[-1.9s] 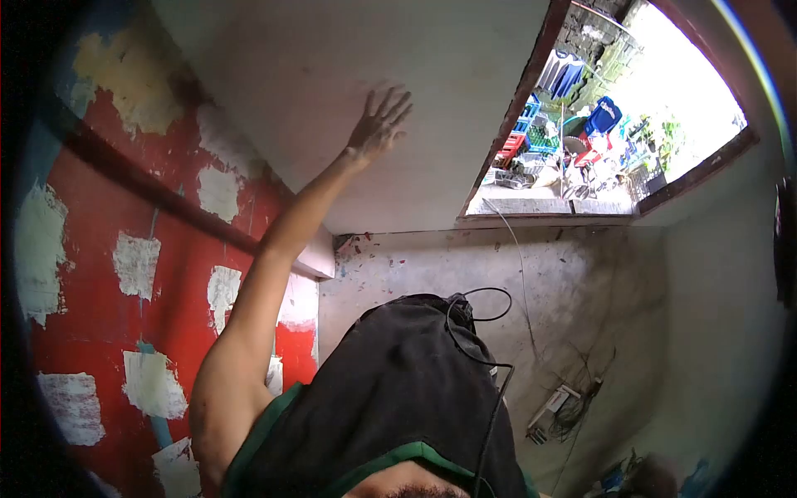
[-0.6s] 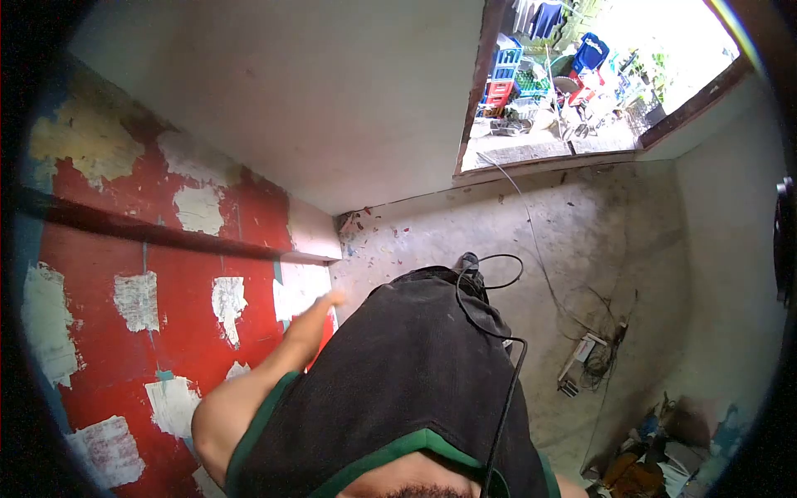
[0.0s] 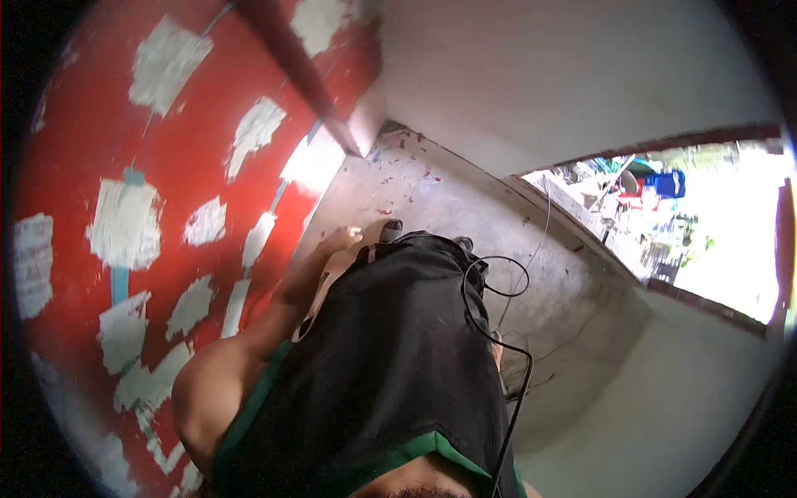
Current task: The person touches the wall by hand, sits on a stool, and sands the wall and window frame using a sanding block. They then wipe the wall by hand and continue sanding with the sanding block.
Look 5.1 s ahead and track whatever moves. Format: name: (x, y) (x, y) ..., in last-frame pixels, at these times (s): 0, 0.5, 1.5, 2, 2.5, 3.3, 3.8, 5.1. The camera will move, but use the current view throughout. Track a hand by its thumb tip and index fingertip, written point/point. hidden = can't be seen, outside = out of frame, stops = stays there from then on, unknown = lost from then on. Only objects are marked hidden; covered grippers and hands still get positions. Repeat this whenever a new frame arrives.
dark rectangular sanding block: hidden hidden (544, 314) (524, 306) (498, 289) (482, 265) (486, 259) (494, 224)
beige plastic stool: (339, 268) (339, 268) (364, 314) (429, 276) hidden hidden hidden (429, 262)
left hand: (362, 236)/(360, 230) (345, 284)/(344, 283) (371, 309)/(370, 309) (368, 254)/(369, 253) (366, 217)/(367, 213) (404, 241)/(405, 227) (400, 241)/(400, 228) (425, 61)/(401, 42)
right hand: (488, 327)/(498, 316) (503, 307)/(512, 285) (532, 319)/(545, 307) (518, 303)/(533, 306) (498, 292)/(518, 289) (493, 271)/(493, 257) (497, 265)/(496, 252) (506, 226)/(503, 217)

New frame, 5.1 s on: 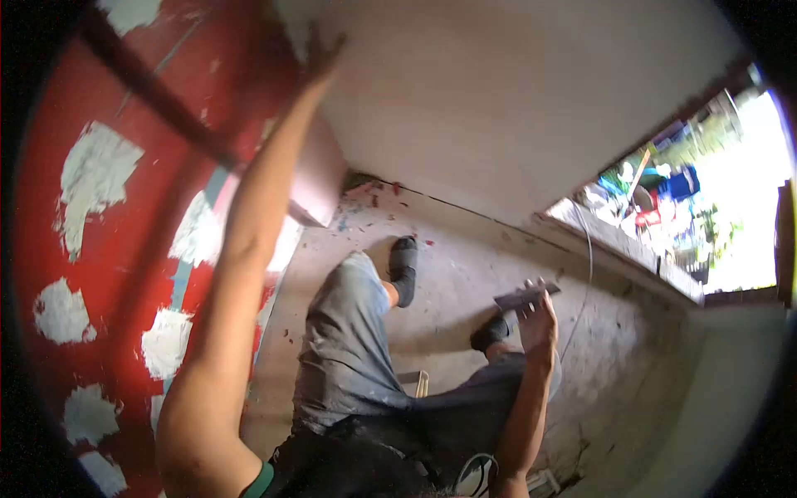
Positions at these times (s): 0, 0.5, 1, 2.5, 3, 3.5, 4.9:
dark rectangular sanding block: (526, 296) (549, 316) (548, 319) (485, 297) (473, 305) (471, 303) (486, 302)
left hand: (349, 35)/(313, 22) (338, 308)/(338, 322) (321, 405)/(318, 436) (326, 401)/(315, 432) (322, 401)/(313, 432) (481, 296)/(481, 274) (552, 194)/(564, 193)
right hand: (547, 295)/(539, 279) (567, 320)/(563, 304) (560, 324)/(558, 319) (492, 314)/(492, 292) (479, 321)/(480, 296) (474, 312)/(471, 306) (485, 315)/(480, 317)

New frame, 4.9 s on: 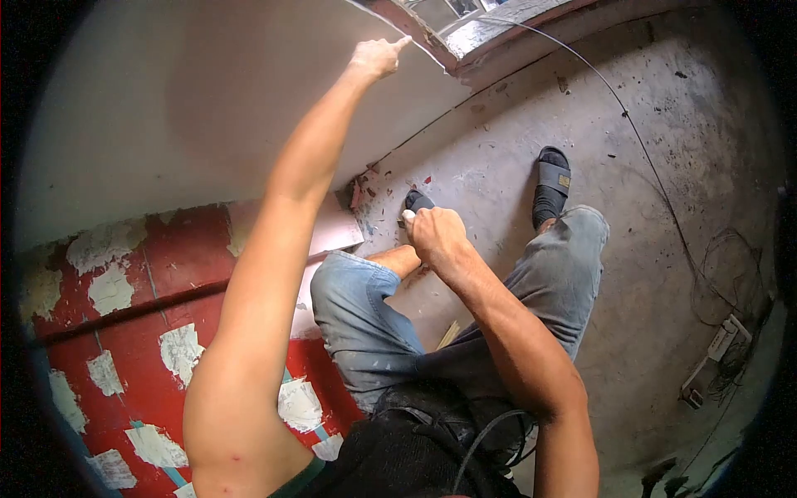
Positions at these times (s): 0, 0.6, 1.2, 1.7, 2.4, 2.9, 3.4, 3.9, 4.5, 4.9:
dark rectangular sanding block: (408, 220) (415, 223) (430, 240) (423, 226) (410, 228) (414, 236) (418, 237) (421, 239) stops
left hand: (390, 59)/(407, 39) (332, 267)/(330, 253) (355, 390)/(380, 419) (344, 389)/(370, 418) (347, 386)/(370, 416) (348, 389)/(373, 419) stops
right hand: (418, 232)/(421, 236) (421, 230)/(423, 228) (436, 238)/(428, 228) (421, 233)/(423, 230) (418, 240)/(421, 239) (428, 242)/(419, 234) (433, 239)/(423, 232) stops

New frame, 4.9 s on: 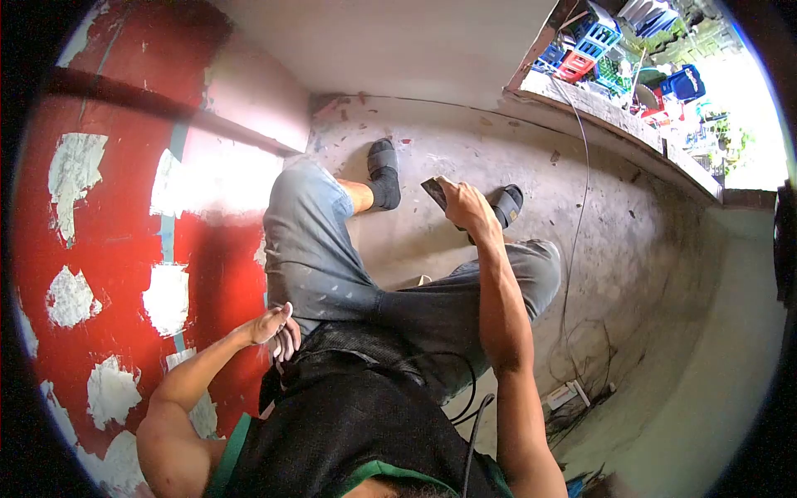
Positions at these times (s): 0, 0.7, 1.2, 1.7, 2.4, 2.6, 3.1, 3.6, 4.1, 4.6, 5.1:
dark rectangular sanding block: (437, 192) (450, 212) (446, 197) (502, 191) (515, 194) (515, 192) (508, 191) (508, 189) (509, 188) (478, 197) (435, 221)
left hand: (288, 303)/(293, 350) (275, 312)/(293, 349) (272, 314)/(296, 341) (274, 306)/(291, 335) (276, 302)/(290, 331) (278, 306)/(291, 332) (277, 307)/(292, 336) (276, 303)/(291, 333) (278, 308)/(295, 340) (344, 239)/(353, 230) (406, 224)/(407, 197)
right hand: (452, 199)/(440, 180) (457, 210)/(450, 188) (451, 204)/(451, 194) (499, 196)/(518, 178) (514, 197)/(532, 182) (514, 197)/(531, 181) (510, 195)/(524, 184) (508, 194)/(522, 182) (511, 192)/(520, 182) (473, 202)/(480, 195) (443, 219)/(435, 210)

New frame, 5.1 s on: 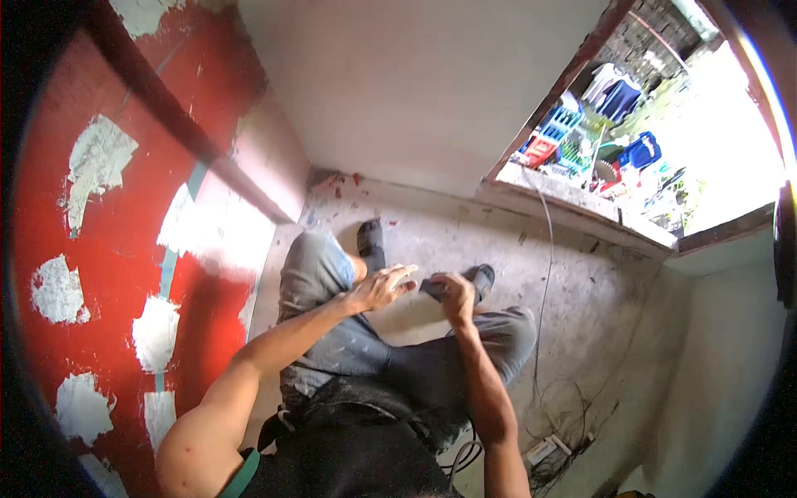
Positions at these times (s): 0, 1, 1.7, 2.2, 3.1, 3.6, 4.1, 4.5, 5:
dark rectangular sanding block: (435, 288) (404, 284) (412, 290) (435, 264) (439, 265) (450, 265) (454, 257) (461, 256) (467, 256)
left hand: (413, 289)/(413, 267) (399, 284)/(396, 275) (401, 293)/(410, 265) (538, 35)/outside unknown
right hand: (441, 287)/(435, 279) (421, 286)/(416, 272) (405, 291)/(413, 272) (429, 277)/(438, 250) (428, 276)/(435, 251) (444, 285)/(449, 258) (453, 285)/(455, 258) (459, 284)/(462, 257) (464, 282)/(468, 259)

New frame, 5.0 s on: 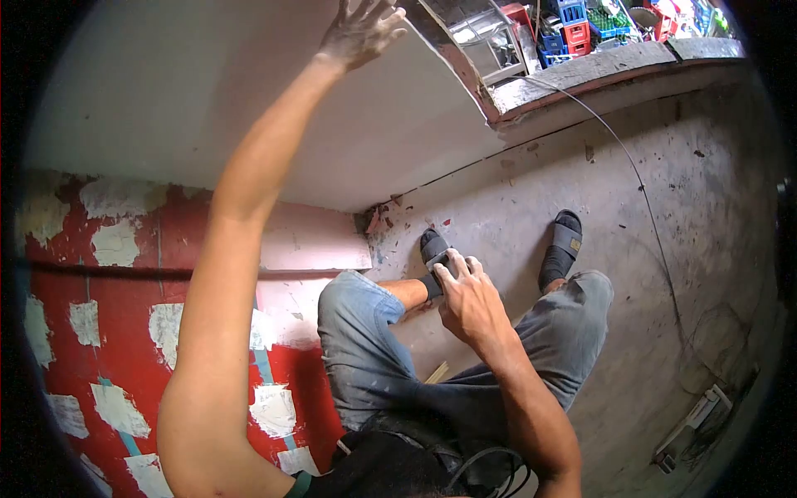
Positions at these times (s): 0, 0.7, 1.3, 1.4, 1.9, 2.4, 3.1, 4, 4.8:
left hand: (401, 32)/(399, 15) (368, 22)/outside (395, 35)/(405, 9) (376, 27)/outside (386, 26)/(392, 1) (372, 13)/outside (356, 5)/outside (356, 3)/outside (412, 58)/(421, 35)

